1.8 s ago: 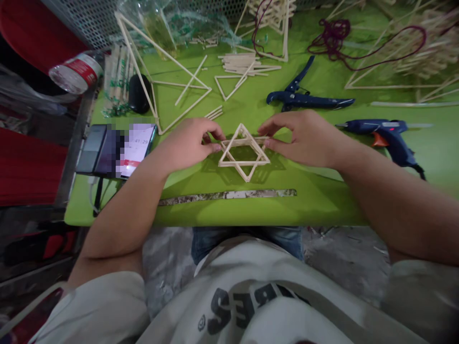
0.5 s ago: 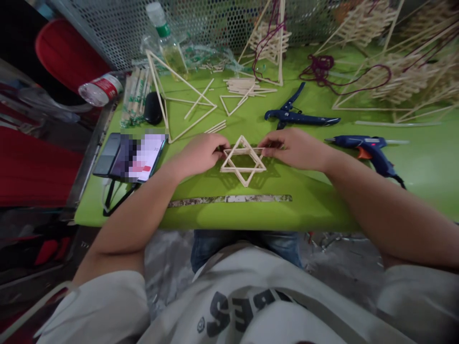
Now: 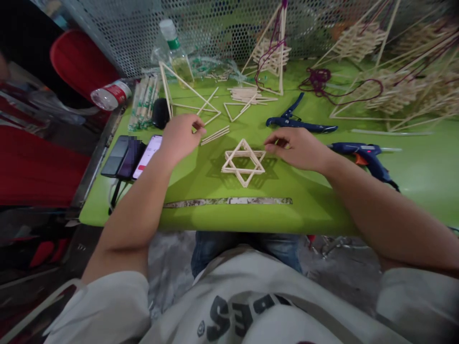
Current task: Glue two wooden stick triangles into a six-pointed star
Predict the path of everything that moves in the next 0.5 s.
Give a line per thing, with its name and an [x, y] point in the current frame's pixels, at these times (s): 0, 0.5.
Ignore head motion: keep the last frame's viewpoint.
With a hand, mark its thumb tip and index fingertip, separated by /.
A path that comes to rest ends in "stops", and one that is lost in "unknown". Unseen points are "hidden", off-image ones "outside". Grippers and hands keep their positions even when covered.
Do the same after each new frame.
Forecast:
left hand: [203, 131]/[204, 129] [209, 139]/[209, 140]

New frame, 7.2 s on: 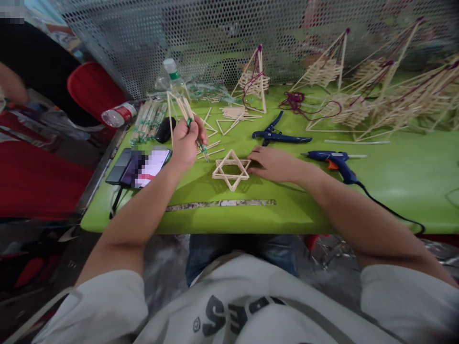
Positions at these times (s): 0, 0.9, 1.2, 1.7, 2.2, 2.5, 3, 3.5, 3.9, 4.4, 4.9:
wooden stick six-pointed star: [232, 170] [232, 170] [232, 170] [232, 170] [232, 170] [232, 170] [232, 170] [232, 170] [232, 170] [232, 173] [249, 151]
bunch of long wooden sticks: [189, 119] [230, 123] [253, 151] [256, 161] [289, 125] [280, 124] [268, 141] [261, 145] [271, 151] [219, 134] [225, 135]
clear and green plastic wrapper: [196, 137] [219, 138] [236, 163] [240, 171] [218, 152] [159, 28] [120, 38] hidden hidden hidden hidden
left hand: [198, 114]/[199, 126] [228, 140]/[220, 153] [246, 167]/[232, 180] [251, 181]/[236, 186] [222, 163]/[204, 169] [155, 48]/[152, 66] [164, 62]/[166, 55] unknown
right hand: [247, 169]/[247, 164] [250, 152]/[246, 148] [279, 138]/[272, 155] [270, 136]/[280, 160] [351, 81]/[341, 115] [334, 77]/[328, 114] [304, 96]/[303, 134] [301, 102]/[299, 136] [298, 120]/[292, 148] [244, 185]/[243, 181] [256, 159]/[259, 156]

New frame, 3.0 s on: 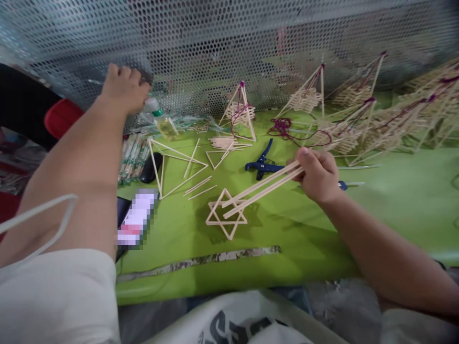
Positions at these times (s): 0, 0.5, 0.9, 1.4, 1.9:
wooden stick six-pointed star: [227, 214] [227, 214] [227, 214] [228, 215] [244, 185]
bunch of long wooden sticks: [264, 187] [257, 192] [270, 204] [210, 169] [217, 172]
right hand: [299, 147]/[300, 176] [296, 155]/[296, 179] [299, 183]/[292, 196] [243, 228]/[241, 220] [252, 194]/[255, 187]

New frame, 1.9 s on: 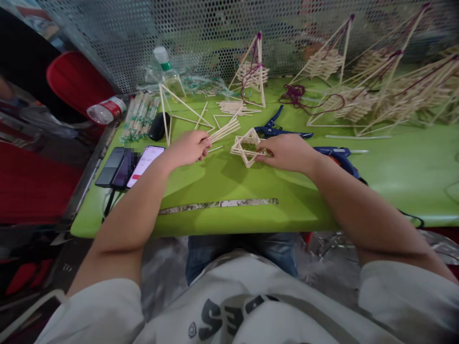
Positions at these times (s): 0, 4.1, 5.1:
wooden stick six-pointed star: [249, 148] [249, 158] [249, 158]
blue cutting pliers: [275, 130] [348, 80] [254, 148]
bunch of long wooden sticks: [223, 132] [228, 110] [260, 125]
left hand: [208, 143]/[206, 150] [234, 139]/[240, 148] [244, 161]/[244, 166]
right hand: [256, 156]/[259, 152] [308, 96]/[291, 77] [259, 154]/[259, 142]

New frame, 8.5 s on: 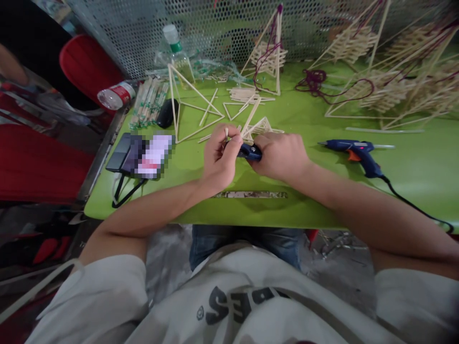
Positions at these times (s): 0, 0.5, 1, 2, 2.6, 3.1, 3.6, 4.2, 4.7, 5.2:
blue cutting pliers: [250, 151] [250, 148] [248, 146] [251, 141] [252, 138] [250, 136] [263, 126] [318, 85] [337, 72] [288, 62]
bunch of long wooden sticks: [250, 119] [249, 118] [244, 124] [241, 129] [239, 123] [236, 116] [232, 109] [259, 131] [247, 165] [227, 151]
short wooden stick: [227, 133] [228, 129] [230, 121] [216, 126] [220, 124] [219, 123] [216, 120] [235, 136] [243, 138] [262, 161]
left hand: [240, 134]/[238, 146] [245, 129]/[239, 143] [253, 120]/[240, 141] [249, 120]/[238, 137] [242, 114]/[240, 137] [246, 114]/[236, 136] [238, 99]/[233, 130] [263, 132]/[252, 149] [253, 161]/[260, 130] [260, 175]/[263, 175]
right hand: [252, 154]/[255, 148] [249, 151]/[255, 144] [251, 150]/[257, 140] [251, 148]/[253, 132] [247, 135]/[265, 134] [243, 132]/[265, 134] [254, 138]/[273, 117] [262, 120]/[268, 126] [293, 89]/[303, 96] [270, 49]/[267, 62]

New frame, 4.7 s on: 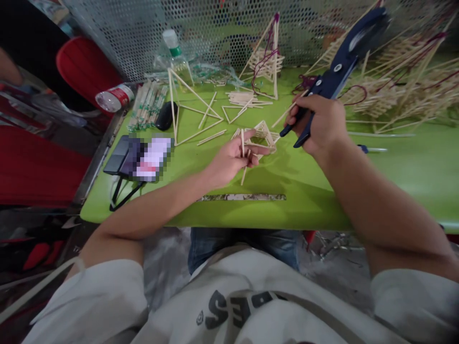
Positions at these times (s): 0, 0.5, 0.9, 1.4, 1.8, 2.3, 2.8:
blue cutting pliers: [331, 81] [285, 70] [324, 84] [343, 75] [344, 76] [342, 76] [347, 75]
bunch of long wooden sticks: [246, 168] [226, 154] stops
short wooden stick: [242, 142] [260, 164] [217, 131] [216, 135] [219, 135] [218, 132] [221, 131]
left hand: [252, 165]/[258, 134] [259, 178]/[262, 179] [213, 140]/[212, 145] [208, 137]/[206, 137] [207, 139]/[208, 140] [206, 140]/[212, 137] [216, 148]/[219, 154]
right hand: [290, 96]/[300, 102] [268, 57]/[265, 69] [299, 93]/[296, 97] [309, 85]/[316, 89] [309, 88]/[319, 89] stops

